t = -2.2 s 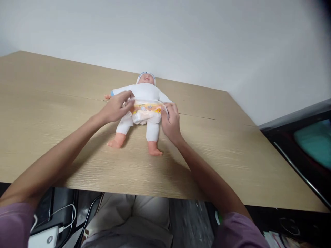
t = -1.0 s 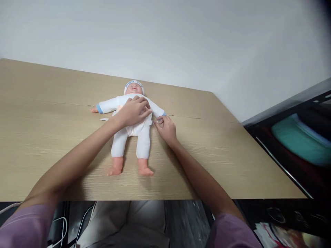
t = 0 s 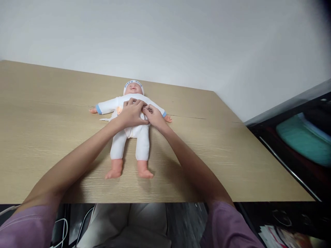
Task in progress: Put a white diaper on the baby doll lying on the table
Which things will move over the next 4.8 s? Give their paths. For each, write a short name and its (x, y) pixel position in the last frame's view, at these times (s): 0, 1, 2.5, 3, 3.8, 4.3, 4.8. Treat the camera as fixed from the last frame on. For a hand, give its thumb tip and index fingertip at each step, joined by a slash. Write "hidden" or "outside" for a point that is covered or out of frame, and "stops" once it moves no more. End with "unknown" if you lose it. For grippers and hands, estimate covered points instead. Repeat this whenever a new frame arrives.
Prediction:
left hand: (147, 122)/(148, 108) (112, 123)/(104, 124) (121, 115)/(120, 117) (130, 136)/(121, 135) (128, 134)/(124, 135) (128, 133)/(123, 135) (127, 133)/(119, 128)
right hand: (141, 108)/(145, 112) (120, 110)/(118, 101) (133, 124)/(129, 124) (138, 138)/(140, 137) (133, 140)/(133, 136) (133, 138)/(137, 133) (137, 135)/(142, 132)

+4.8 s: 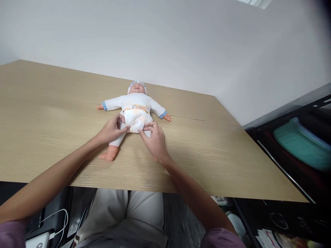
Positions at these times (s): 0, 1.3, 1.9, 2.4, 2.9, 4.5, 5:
baby doll in white clothes: (136, 109) (136, 109) (136, 113) outside outside outside outside
white diaper with orange print: (136, 118) (136, 120) (136, 122) outside outside outside outside
left hand: (130, 128)/(123, 123) (117, 117)/(114, 112) (121, 107)/(115, 102) outside/(99, 232) outside outside outside/(171, 241)
right hand: (139, 130)/(145, 128) (152, 130)/(152, 125) (154, 108)/(154, 106) (179, 188)/(165, 170) (149, 227)/(142, 216) outside outside

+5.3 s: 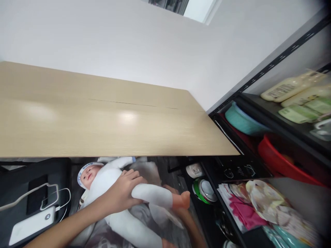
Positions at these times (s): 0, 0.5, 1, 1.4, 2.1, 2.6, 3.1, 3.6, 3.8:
baby doll in white clothes: (116, 195) (115, 202) (117, 204) (117, 217) (131, 153) (126, 132) (124, 117) (125, 105) (124, 103)
white diaper with orange print: (148, 195) (142, 168) hidden hidden hidden hidden hidden hidden hidden
left hand: (147, 202)/(147, 189) (141, 219)/(148, 200) (98, 207)/(97, 207) (84, 234)/(85, 214) (105, 143)/(106, 137) (107, 121)/(102, 118) (110, 106)/(104, 105) (111, 98)/(105, 95) (111, 96)/(105, 94)

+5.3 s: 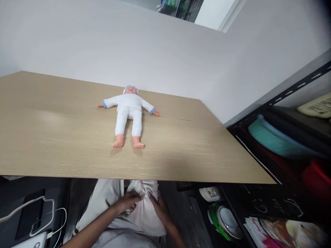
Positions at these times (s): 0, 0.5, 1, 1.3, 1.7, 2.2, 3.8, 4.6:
baby doll in white clothes: (130, 110) (130, 110) (130, 110) (130, 110) (130, 110) (130, 110) (128, 95) (129, 109)
white diaper with orange print: (143, 203) (143, 214) (124, 200) (126, 198) (126, 180) (126, 177) (129, 129) (127, 128)

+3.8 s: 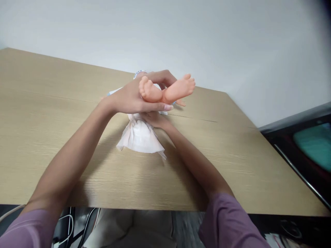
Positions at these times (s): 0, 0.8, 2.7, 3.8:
baby doll in white clothes: (151, 90) (144, 108) stops
white diaper with orange print: (142, 132) (143, 136) (143, 109) (142, 112)
left hand: (171, 110)/(175, 95) (120, 142)/(131, 138) (139, 93)/(135, 94) (158, 112)/(158, 102)
right hand: (141, 113)/(139, 113) (168, 142)/(157, 138) unknown

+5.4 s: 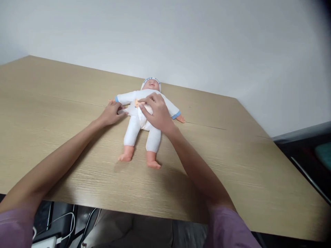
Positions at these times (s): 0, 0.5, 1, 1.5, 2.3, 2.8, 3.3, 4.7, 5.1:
white diaper with orange print: (143, 116) (143, 116) (144, 117) (144, 117) (145, 118) (147, 118) (147, 117) (147, 119) (147, 121)
right hand: (142, 106)/(138, 103) (135, 107)/(135, 99) (133, 107)/(134, 97) (137, 104)/(136, 95) (143, 101)/(140, 92) (147, 103)/(143, 91) (147, 136)/(146, 135) (150, 127)/(158, 124) (148, 128)/(151, 132)

